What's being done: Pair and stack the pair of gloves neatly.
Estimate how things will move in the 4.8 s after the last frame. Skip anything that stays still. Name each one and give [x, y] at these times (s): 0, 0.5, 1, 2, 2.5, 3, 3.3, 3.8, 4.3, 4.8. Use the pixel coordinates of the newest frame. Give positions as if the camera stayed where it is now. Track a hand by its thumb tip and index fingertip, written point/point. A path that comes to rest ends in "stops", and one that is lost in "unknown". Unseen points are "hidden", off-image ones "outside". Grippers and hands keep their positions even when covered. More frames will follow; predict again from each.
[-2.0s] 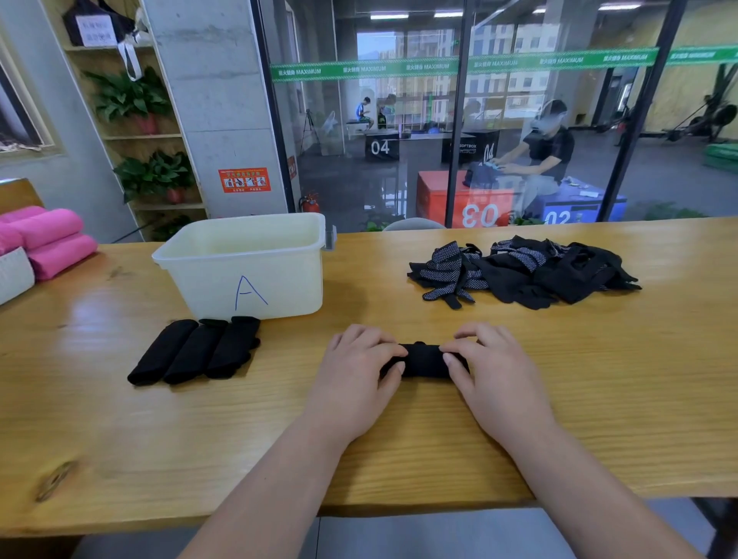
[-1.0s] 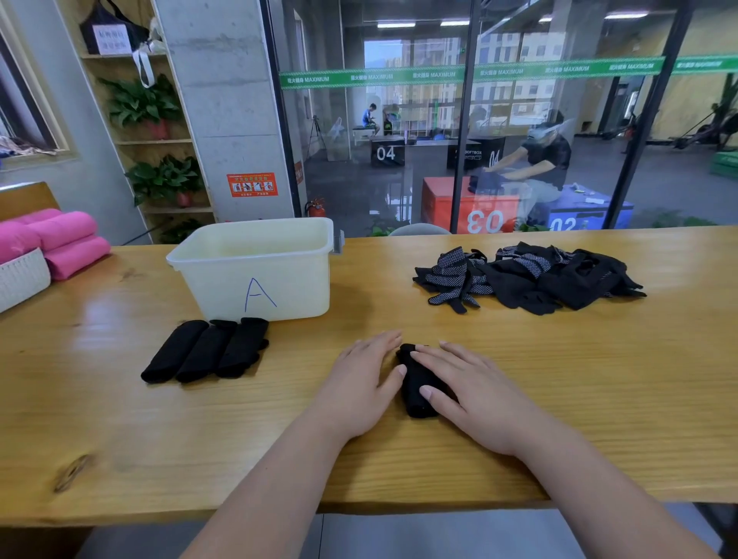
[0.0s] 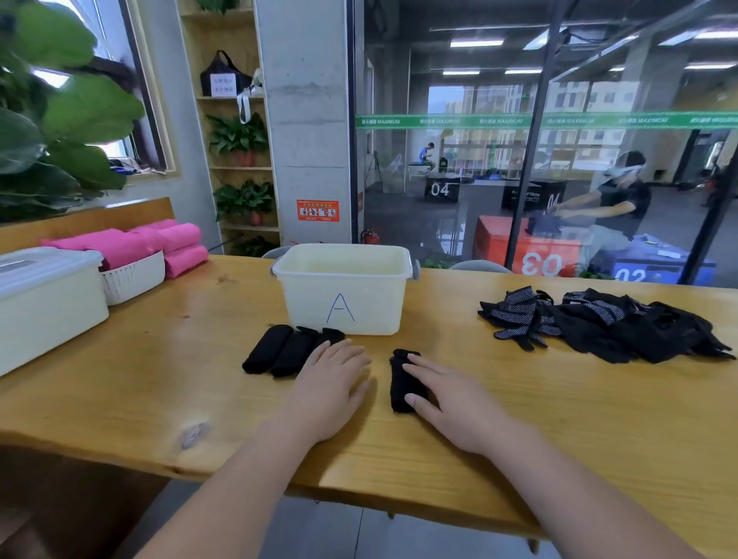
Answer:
rolled black glove pair: [405, 382] [359, 360] [347, 351] [361, 351] stops
black dotted work glove: [589, 337] [589, 337] [589, 337] [589, 337] [589, 337] [589, 337] [589, 337] [583, 342] [533, 362] [522, 384]
left hand: [367, 377]/[370, 357] [335, 361]/[326, 337] [336, 361]/[325, 339] [416, 368]/[401, 345] [509, 376]/[494, 351] [508, 368]/[495, 348] [508, 370]/[495, 351] [510, 371]/[496, 354] [508, 373]/[498, 358] [499, 367]/[494, 346]
right hand: [408, 393]/[404, 360] [359, 370]/[362, 338] [348, 361]/[351, 331] [447, 366]/[448, 334] [535, 384]/[537, 355] [537, 361]/[543, 339] [540, 351]/[556, 340] [548, 363]/[558, 370] [547, 367]/[543, 348] [535, 382]/[518, 375]

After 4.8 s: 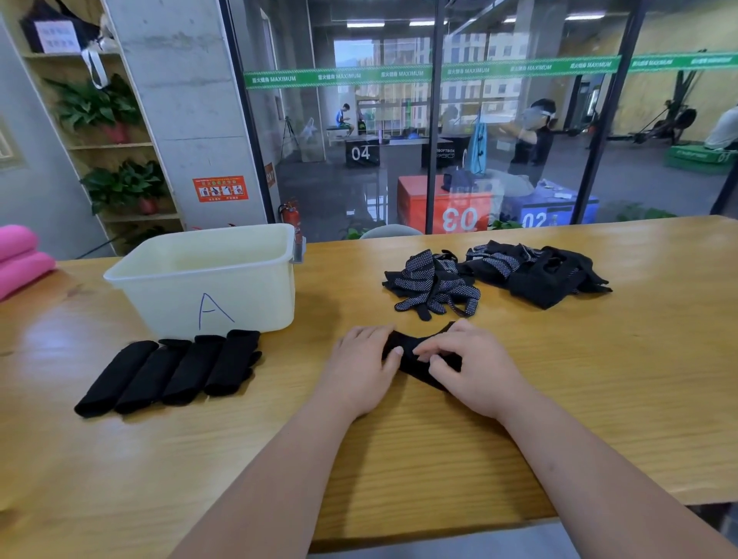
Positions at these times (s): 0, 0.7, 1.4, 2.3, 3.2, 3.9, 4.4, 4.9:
black dotted work glove: [423, 358] [433, 370] [422, 343] [452, 371] [443, 366] stops
black dotted work glove: [421, 301] [421, 301] [421, 301] [421, 301] [401, 311] [387, 327] [379, 322] [380, 367]
black dotted work glove: [419, 277] [419, 277] [419, 277] [419, 277] [420, 288] [403, 310] [402, 309] [410, 345]
left hand: [397, 345]/[393, 322] [375, 335]/[381, 313] [377, 337]/[384, 322] [413, 355]/[408, 342] [386, 335]/[380, 320] [375, 341]/[372, 307] [339, 317]/[347, 294] [375, 329]/[371, 309]
right hand: [431, 357]/[415, 352] [412, 345]/[422, 342] [437, 349]/[438, 368] [445, 346]/[450, 349] [410, 323]/[401, 322] [420, 331]/[396, 311] [398, 309]/[401, 304] [420, 334]/[404, 308]

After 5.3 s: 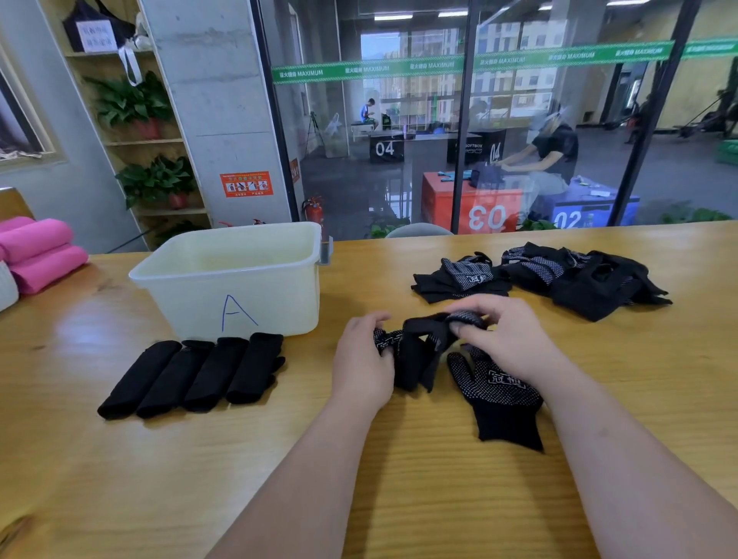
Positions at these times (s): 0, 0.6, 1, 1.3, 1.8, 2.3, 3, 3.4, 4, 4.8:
black dotted work glove: [499, 390] [499, 390] [478, 402] [499, 413] [521, 555] stops
black dotted work glove: [402, 355] [419, 362] [418, 348] [414, 349] [391, 385] [376, 374] [389, 394] [391, 417] stops
black dotted work glove: [445, 327] [477, 307] [487, 311] stops
left hand: [383, 348]/[387, 312] [411, 342]/[408, 331] [423, 350]/[417, 333] [428, 351]/[432, 348] [394, 417]/[398, 409] [371, 262]/[377, 262] [402, 402]/[401, 396] [404, 377]/[395, 343] [421, 385]/[396, 341] [407, 386]/[380, 348]
right hand: [454, 329]/[447, 314] [488, 325]/[488, 313] [458, 346]/[455, 331] [473, 383]/[467, 354] [469, 386]/[456, 387] [483, 371]/[463, 380] [472, 391]/[467, 380] [464, 376]/[460, 355] [432, 386]/[446, 344] [432, 385]/[448, 347]

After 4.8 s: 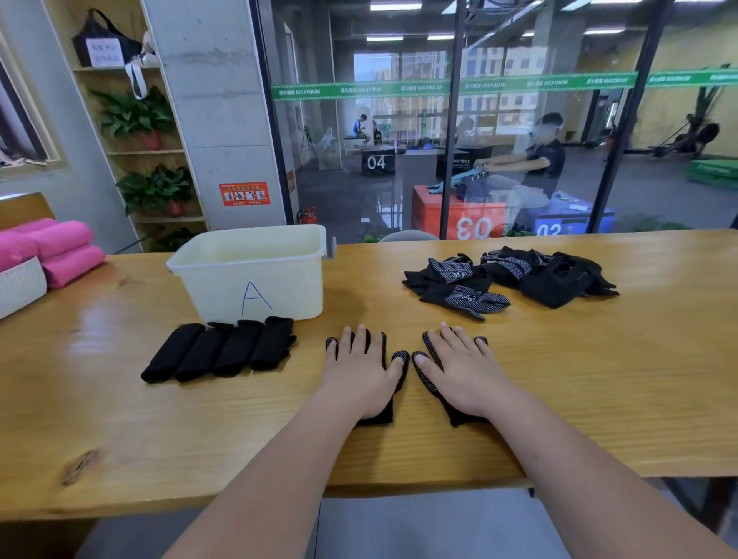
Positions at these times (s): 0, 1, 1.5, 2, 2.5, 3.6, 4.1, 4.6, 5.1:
black dotted work glove: [381, 376] [359, 356] [370, 352] [406, 380] [411, 373] [454, 255] [428, 338] [427, 345] [428, 344]
left hand: [399, 354]/[376, 328] [379, 381]/[377, 381] [375, 352]/[373, 358] [398, 363]/[401, 366] [390, 359]/[390, 349] [413, 383]/[403, 354] [415, 381]/[403, 350] [417, 383]/[399, 347] [417, 384]/[404, 338]
right hand: [419, 353]/[433, 326] [439, 380]/[431, 374] [430, 376]/[424, 362] [426, 384]/[428, 383] [444, 371]/[446, 366] [463, 236]/[458, 217] [441, 363]/[433, 355] [433, 383]/[427, 372] [429, 378]/[423, 372]

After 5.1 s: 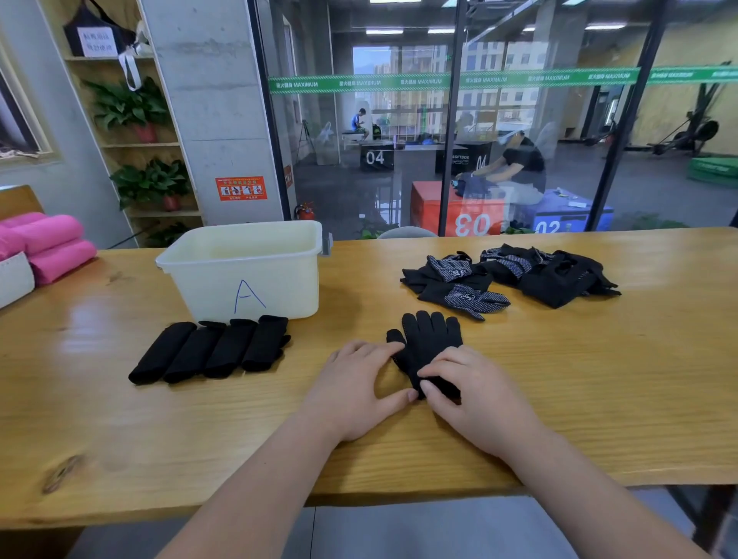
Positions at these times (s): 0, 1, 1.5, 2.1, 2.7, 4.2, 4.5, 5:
black dotted work glove: [427, 361] [427, 361] [427, 361] [427, 361] [407, 350] stops
black dotted work glove: [427, 347] [411, 355] [411, 355] [411, 355] [412, 348] stops
left hand: [415, 387]/[401, 339] [405, 371]/[392, 335] [381, 350]/[380, 340] [405, 372]/[393, 339] [403, 384]/[402, 376] [395, 373]/[398, 368] [398, 371]/[400, 367] [398, 366]/[397, 357]
right hand: [426, 381]/[421, 374] [393, 332]/[406, 309] [378, 342]/[389, 315] [431, 360]/[427, 338] [425, 388]/[426, 379] [429, 375]/[432, 365] [431, 370]/[429, 368] [434, 366]/[426, 355]

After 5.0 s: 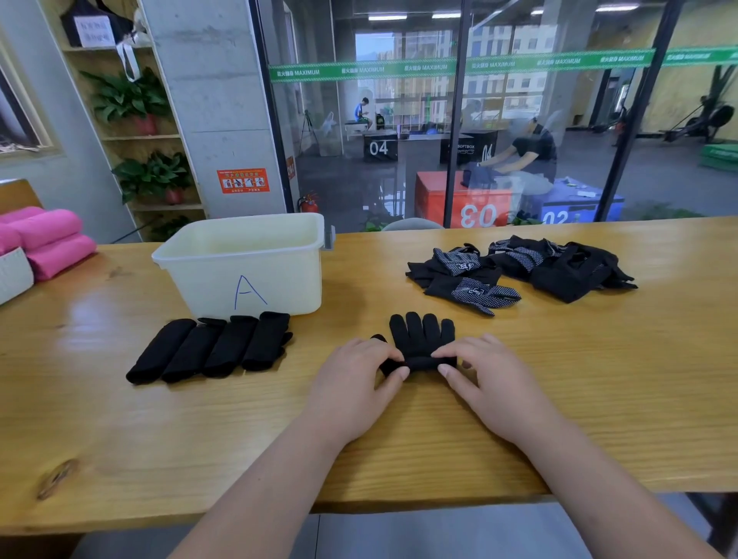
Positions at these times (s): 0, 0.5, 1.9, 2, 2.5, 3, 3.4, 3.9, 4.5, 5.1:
black dotted work glove: [420, 352] [421, 361] [421, 361] [422, 360] [424, 367] [408, 372] [395, 373] [375, 372] [288, 348] [276, 338]
black dotted work glove: [420, 347] [421, 359] [422, 361] [422, 360] [424, 366] [409, 372] [397, 371] [378, 368] [297, 346] [285, 336]
left hand: [405, 365]/[404, 356] [400, 361]/[405, 342] [398, 357]/[399, 328] [399, 360]/[403, 340] [405, 363]/[407, 340] [387, 346]/[387, 328] [381, 343]/[381, 330] [343, 350]/[344, 327] [270, 344]/[264, 318] [272, 345]/[265, 321]
right hand: [443, 365]/[433, 353] [445, 362]/[440, 347] [448, 353]/[448, 338] [451, 352]/[450, 345] [446, 357]/[450, 364] [410, 367]/[400, 330] [397, 370]/[391, 333] [390, 366]/[381, 334] [306, 349]/[305, 317] [295, 337]/[296, 308]

